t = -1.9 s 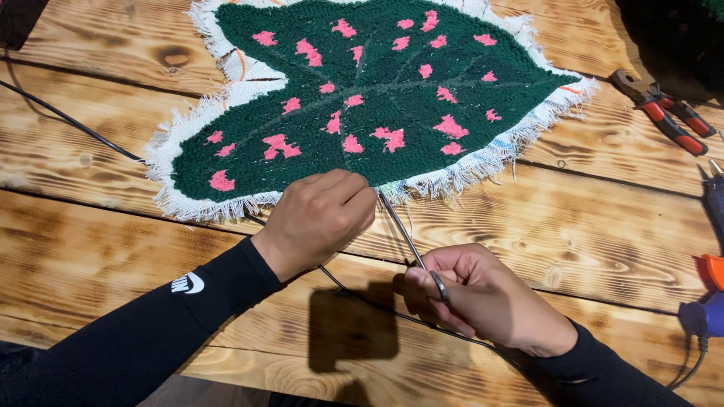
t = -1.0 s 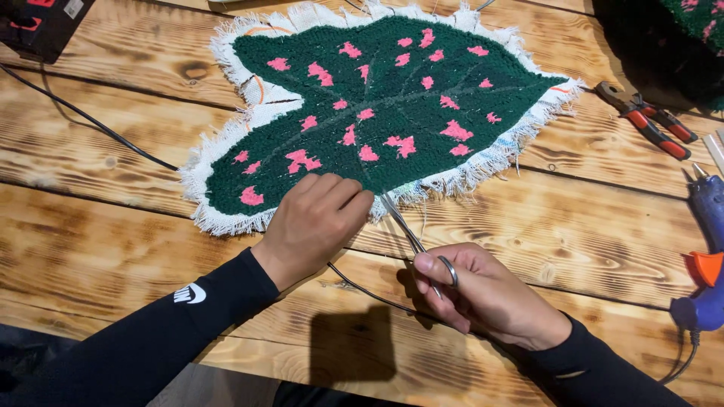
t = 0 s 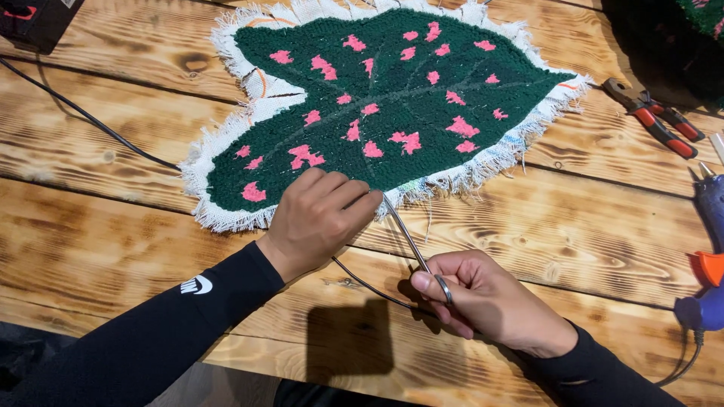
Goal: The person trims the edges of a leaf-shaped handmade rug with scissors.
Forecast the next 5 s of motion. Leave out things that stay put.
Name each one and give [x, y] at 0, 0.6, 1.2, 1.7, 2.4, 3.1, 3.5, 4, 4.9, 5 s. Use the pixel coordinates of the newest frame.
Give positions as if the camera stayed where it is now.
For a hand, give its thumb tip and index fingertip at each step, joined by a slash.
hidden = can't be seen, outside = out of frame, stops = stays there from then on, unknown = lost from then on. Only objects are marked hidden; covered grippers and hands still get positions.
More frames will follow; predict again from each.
metal scissors: [417, 254] [419, 254] [418, 255] [427, 252] [423, 250] [434, 263] [439, 249] [415, 255] [427, 255] [425, 254]
left hand: [369, 210]/[375, 196] [367, 209]/[369, 200] [370, 208]/[370, 199] [372, 206]/[373, 196] [371, 210]/[372, 196] [373, 208]/[376, 195] [365, 203]/[365, 193] [358, 215]/[360, 190] [363, 211]/[362, 206] [363, 212]/[363, 205]
right hand: [416, 277]/[437, 309] [421, 277]/[442, 311] [421, 276]/[445, 311] [433, 266]/[446, 302] [426, 268]/[443, 302] [452, 279]/[465, 316] [449, 262]/[460, 298] [420, 268]/[434, 304] [435, 268]/[444, 307] [432, 266]/[441, 305]

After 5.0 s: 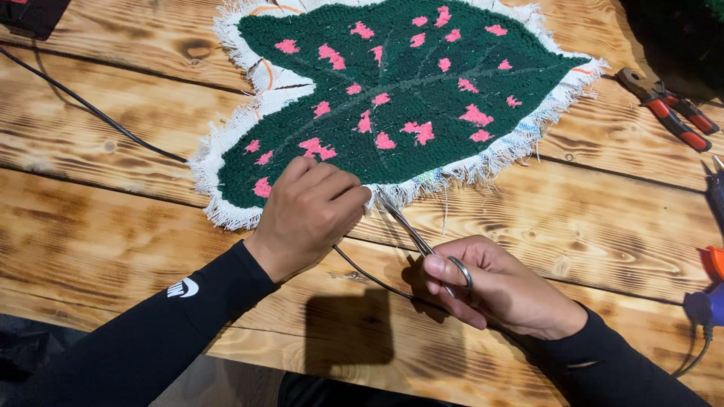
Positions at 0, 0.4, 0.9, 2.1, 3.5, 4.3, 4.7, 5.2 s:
metal scissors: [424, 248] [418, 245] [410, 244] [409, 243] [441, 253] [444, 252] [441, 250] [428, 239]
left hand: [362, 205]/[362, 197] [362, 205]/[362, 197] [361, 205]/[363, 197] [360, 210]/[363, 198] [361, 198]/[362, 188] [366, 220]/[361, 214] [380, 230]/[381, 211] [359, 207]/[361, 182]
right hand: [432, 260]/[441, 299] [422, 261]/[437, 295] [409, 266]/[430, 298] [409, 263]/[427, 295] [462, 258]/[462, 300] [463, 258]/[465, 300] [457, 258]/[457, 297] [442, 244]/[445, 282]

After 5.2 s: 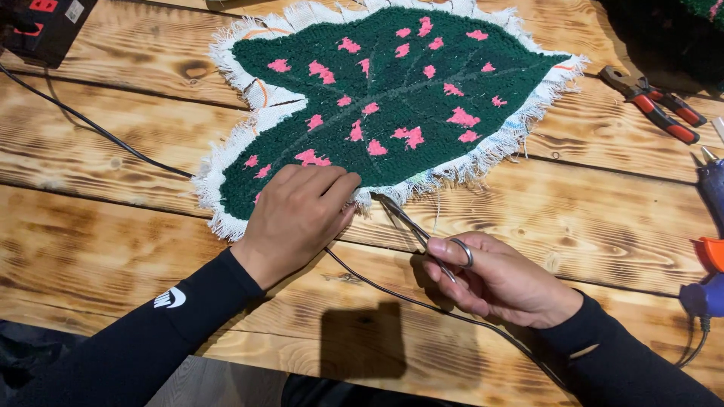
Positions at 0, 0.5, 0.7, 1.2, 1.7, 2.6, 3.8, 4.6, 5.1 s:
metal scissors: [423, 237] [448, 250] [447, 249] [421, 246] [416, 247] [414, 246] [409, 243] [407, 253] [403, 251]
left hand: [353, 207]/[355, 183] [363, 202]/[365, 199] [358, 206]/[362, 198] [357, 211]/[361, 199] [357, 212]/[364, 199] [362, 208]/[362, 200] [363, 208]/[358, 201] [340, 216]/[345, 192] [344, 219]/[343, 205]
right hand: [437, 241]/[441, 279] [461, 262]/[464, 298] [465, 265]/[467, 302] [431, 259]/[438, 292] [423, 264]/[438, 298] [417, 266]/[436, 302] [409, 262]/[431, 295] [416, 267]/[437, 304] [408, 267]/[425, 302]

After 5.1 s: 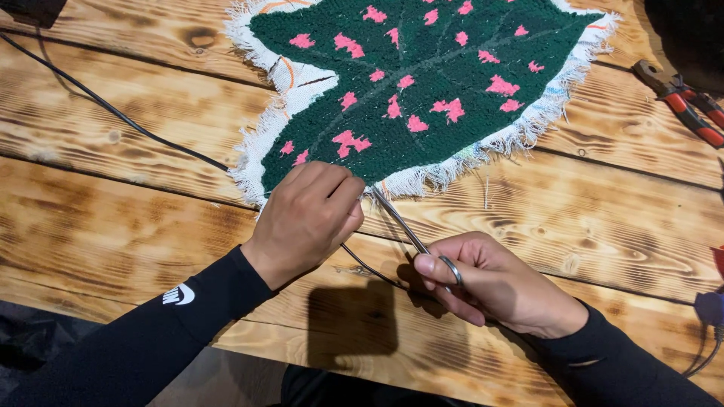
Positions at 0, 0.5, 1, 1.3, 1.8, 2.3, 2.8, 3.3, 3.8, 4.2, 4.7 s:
left hand: [357, 206]/[357, 192] [360, 204]/[357, 192] [360, 206]/[358, 194] [361, 205]/[355, 193] [359, 204]/[353, 194] [357, 202]/[351, 192] [362, 199]/[360, 191] [360, 200]/[357, 178] [359, 198]/[356, 185] [340, 218]/[344, 178] [354, 205]/[347, 196]

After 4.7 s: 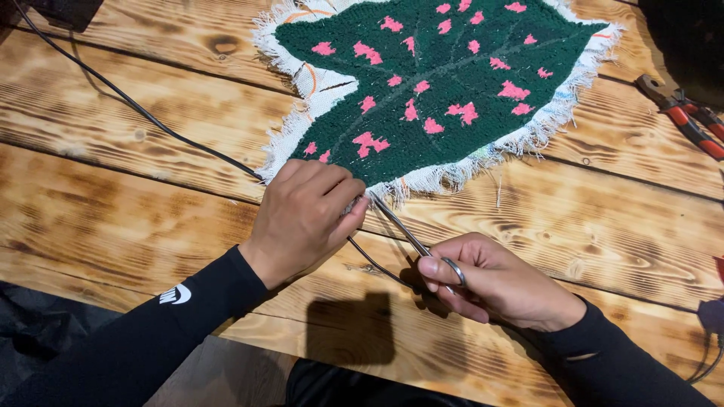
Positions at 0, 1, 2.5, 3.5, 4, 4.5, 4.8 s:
metal scissors: [419, 245] [412, 244] [398, 251] [391, 254] stops
left hand: [363, 203]/[357, 194] [359, 210]/[355, 204] [337, 222]/[336, 212] [338, 219]/[331, 216] stops
right hand: [426, 259]/[445, 292] [416, 264]/[442, 289] [406, 268]/[427, 299] [397, 273]/[425, 299] [391, 276]/[420, 301] [391, 271]/[421, 300] [389, 277]/[420, 300]

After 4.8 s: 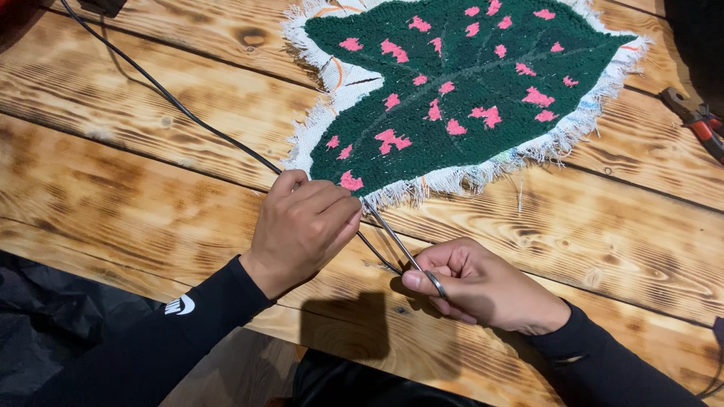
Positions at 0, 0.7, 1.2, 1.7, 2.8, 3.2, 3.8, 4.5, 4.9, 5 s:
green leaf-shaped rug with pink spots: [462, 83] [463, 88] [460, 93] [458, 94] [463, 91] [462, 91] [467, 92] [472, 95] [473, 75] [484, 74]
metal scissors: [406, 252] [409, 256] [393, 261] [390, 259] [393, 260] [389, 258] [414, 255] [554, 119] [579, 107] [548, 157]
left hand: [361, 216]/[353, 210] [337, 218]/[339, 203] [343, 224]/[341, 216] [345, 223]/[343, 217] [343, 223]/[342, 217] [342, 223]/[341, 216] [339, 217]/[343, 198] [400, 211]/[408, 201] [418, 226]/[419, 217] [414, 228]/[418, 219]
right hand: [408, 275]/[439, 300] [417, 276]/[436, 308] [403, 279]/[416, 313] [394, 279]/[413, 312] [397, 277]/[414, 310] [392, 276]/[409, 308] [419, 274]/[432, 307] [536, 128]/[529, 152] [546, 125]/[548, 153] [526, 171]/[524, 197]

